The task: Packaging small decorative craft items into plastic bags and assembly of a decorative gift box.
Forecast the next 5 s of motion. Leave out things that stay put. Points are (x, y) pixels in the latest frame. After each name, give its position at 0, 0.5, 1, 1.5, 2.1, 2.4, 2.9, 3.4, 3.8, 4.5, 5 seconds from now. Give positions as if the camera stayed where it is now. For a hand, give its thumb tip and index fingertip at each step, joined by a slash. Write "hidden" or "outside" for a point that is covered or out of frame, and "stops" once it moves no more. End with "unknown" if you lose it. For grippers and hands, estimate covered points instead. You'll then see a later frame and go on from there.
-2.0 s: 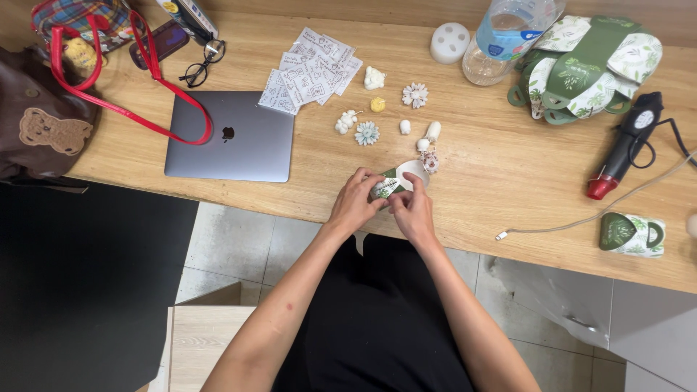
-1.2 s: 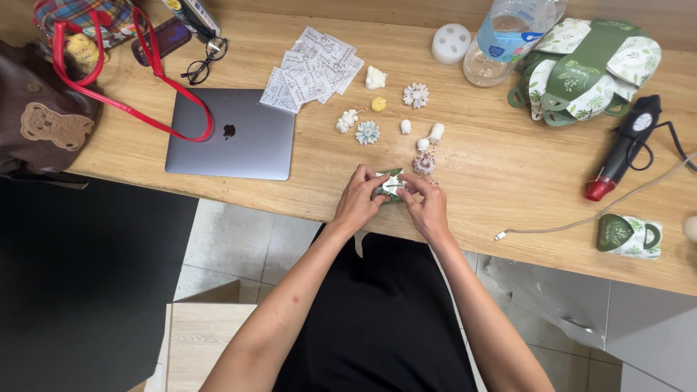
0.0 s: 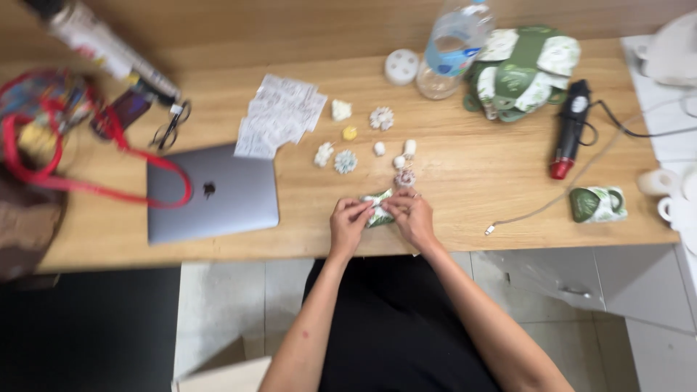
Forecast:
green and white leaf-print gift box: (378, 209) (405, 205) (608, 261) outside outside outside outside outside hidden hidden hidden
green and white leaf-print gift box: (597, 204) (597, 204) (597, 204) (574, 208) outside outside outside outside hidden hidden hidden
left hand: (372, 212)/(370, 202) (388, 203)/(390, 203) (573, 242)/(571, 243) (608, 210)/(616, 208) outside outside outside outside outside (547, 327)/(534, 329) (388, 222)/(375, 223)
right hand: (385, 206)/(386, 201) (416, 211)/(418, 206) (646, 278)/(652, 272) outside outside outside outside outside outside (674, 319)/(665, 308) (556, 230)/(548, 218)

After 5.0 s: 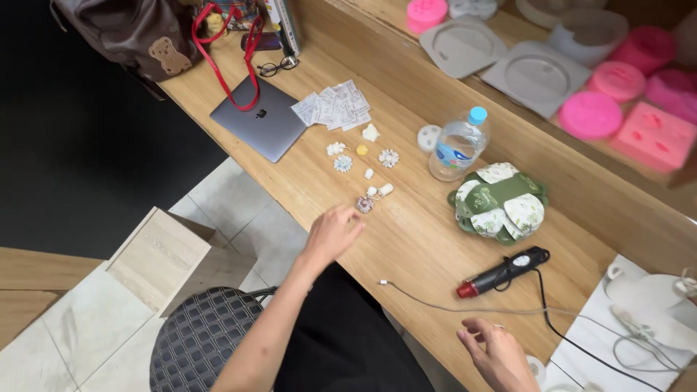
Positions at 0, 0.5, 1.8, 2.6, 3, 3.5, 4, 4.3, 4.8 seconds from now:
small printed plastic bag: hidden hidden (316, 171) (309, 165) (307, 172) (302, 165) (299, 170) (291, 165) (276, 146)
left hand: (363, 225)/(356, 221) (311, 138)/(313, 137) (320, 157)/(333, 146) (317, 161)/(319, 158) (313, 162)/(315, 157) (307, 162)/(310, 160) (308, 158)/(297, 160) (302, 148)/(286, 156) (282, 125)/(276, 138)
right hand: (460, 334)/(466, 327) (391, 259)/(401, 262) (322, 178)/(327, 172) (324, 168)/(326, 160) (320, 170)/(318, 173) (315, 168)/(311, 172) (340, 172)/(332, 176) (367, 196)/(367, 191) (354, 207)/(382, 206)

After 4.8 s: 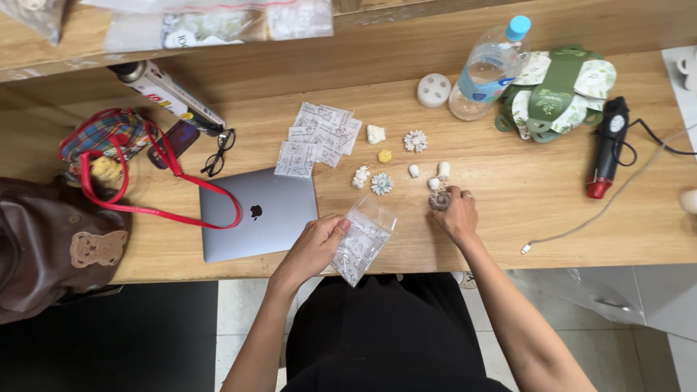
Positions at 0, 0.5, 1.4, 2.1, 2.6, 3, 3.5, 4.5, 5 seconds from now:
small printed plastic bag: (360, 243) (332, 236) (383, 222) (403, 217) (397, 199) (409, 214) (425, 199) (422, 198) (420, 193)
pale blue flower ornament: (381, 184) (366, 183) (379, 204) (352, 210) (364, 202) (392, 217) (408, 205) hidden hidden
left hand: (349, 219)/(344, 234) (316, 214)/(312, 230) (377, 198)/(382, 200) (389, 194)/(395, 186) (382, 186)/(378, 181) (388, 191)/(392, 196) (395, 198)/(400, 199) (403, 197)/(415, 192) (408, 205)/(408, 175)
right hand: (428, 214)/(449, 190) (370, 194)/(381, 171) (412, 195)/(405, 188) (445, 179)/(405, 201) (431, 193)/(429, 181) (433, 200)/(427, 196) (441, 204)/(433, 191) (445, 202)/(442, 196) (449, 196)/(443, 194)

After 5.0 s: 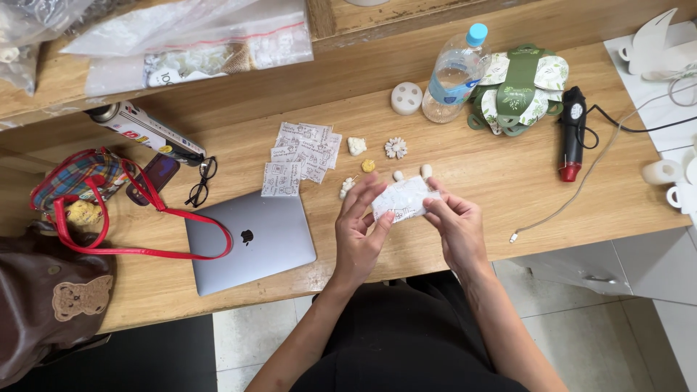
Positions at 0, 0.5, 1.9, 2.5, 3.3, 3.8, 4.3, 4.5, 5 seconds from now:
small printed plastic bag: (403, 200) (410, 198) (420, 211) (420, 219) (416, 202) (421, 206) (421, 212) (422, 213) (428, 215)
left hand: (392, 213)/(389, 185) (399, 223)/(396, 188) (395, 192)/(400, 190) (390, 213)/(404, 214) (405, 194)/(410, 192) (405, 195)/(404, 188) (413, 193)/(401, 193) (413, 195)/(405, 185) (413, 198)/(430, 203)
right hand: (431, 200)/(425, 199) (430, 199)/(451, 164) (440, 200)/(432, 187) (465, 205)/(440, 201) (424, 201)/(423, 180) (424, 202)/(422, 180) (422, 201)/(420, 188) (425, 198)/(422, 188) (436, 207)/(430, 203)

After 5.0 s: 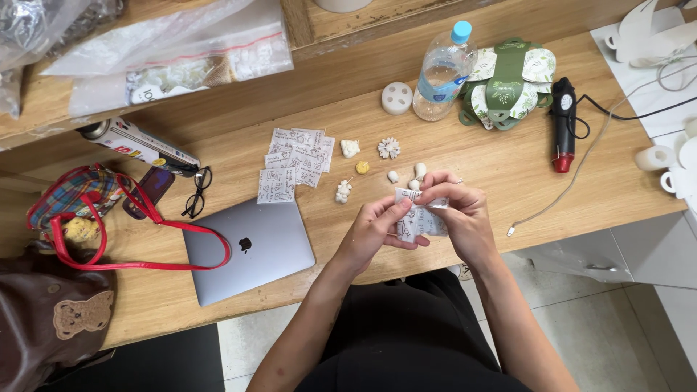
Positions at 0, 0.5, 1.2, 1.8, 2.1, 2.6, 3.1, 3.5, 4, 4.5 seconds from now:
small printed plastic bag: (420, 215) (454, 209) (672, 214) (696, 165) (641, 149) (617, 193) (515, 199) (507, 195) (510, 192) (512, 190)
petal-flap green and white gift box blank: (506, 79) (506, 79) (514, 71) (546, 49) (552, 116) (515, 172) (516, 200) (510, 199) (517, 193) (511, 194)
left hand: (404, 199)/(422, 203) (454, 202)/(456, 183) (522, 89)/(497, 68) (533, 61)/(532, 60) (536, 155)/(540, 153) (488, 183)/(485, 192) (477, 207)/(471, 212) (493, 208)/(476, 206) (523, 203)/(502, 190) (498, 167)/(490, 154)
right hand: (428, 207)/(422, 203) (470, 201)/(460, 190) outside/(694, 204) outside (676, 135)/(661, 127) (640, 180)/(624, 174) (528, 202)/(528, 198) (529, 215)/(523, 201) (534, 202)/(530, 181) (540, 186)/(540, 173)

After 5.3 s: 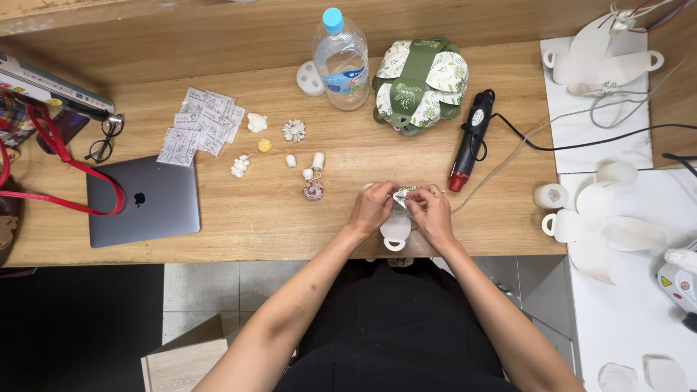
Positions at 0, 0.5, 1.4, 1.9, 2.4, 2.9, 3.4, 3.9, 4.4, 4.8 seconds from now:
petal-flap green and white gift box blank: (399, 210) (389, 210) (396, 210) (400, 213) (396, 200) (395, 196) (396, 195) (396, 195) (399, 202) (391, 196)
left hand: (390, 197)/(396, 188) (377, 201)/(377, 193) (389, 201)/(387, 197) (391, 200)/(390, 198) (390, 195)/(387, 193) (390, 199)/(382, 203) (388, 197)/(384, 201) (389, 192)/(384, 198) (388, 199)/(380, 201) (383, 193)/(378, 191)
right hand: (407, 201)/(409, 196) (395, 204)/(396, 199) (395, 202)/(395, 195) (398, 201)/(395, 192) (391, 208)/(393, 189) (392, 208)/(392, 185) (391, 210)/(393, 181) (391, 209)/(395, 179) (430, 211)/(436, 206) (404, 201)/(407, 190)

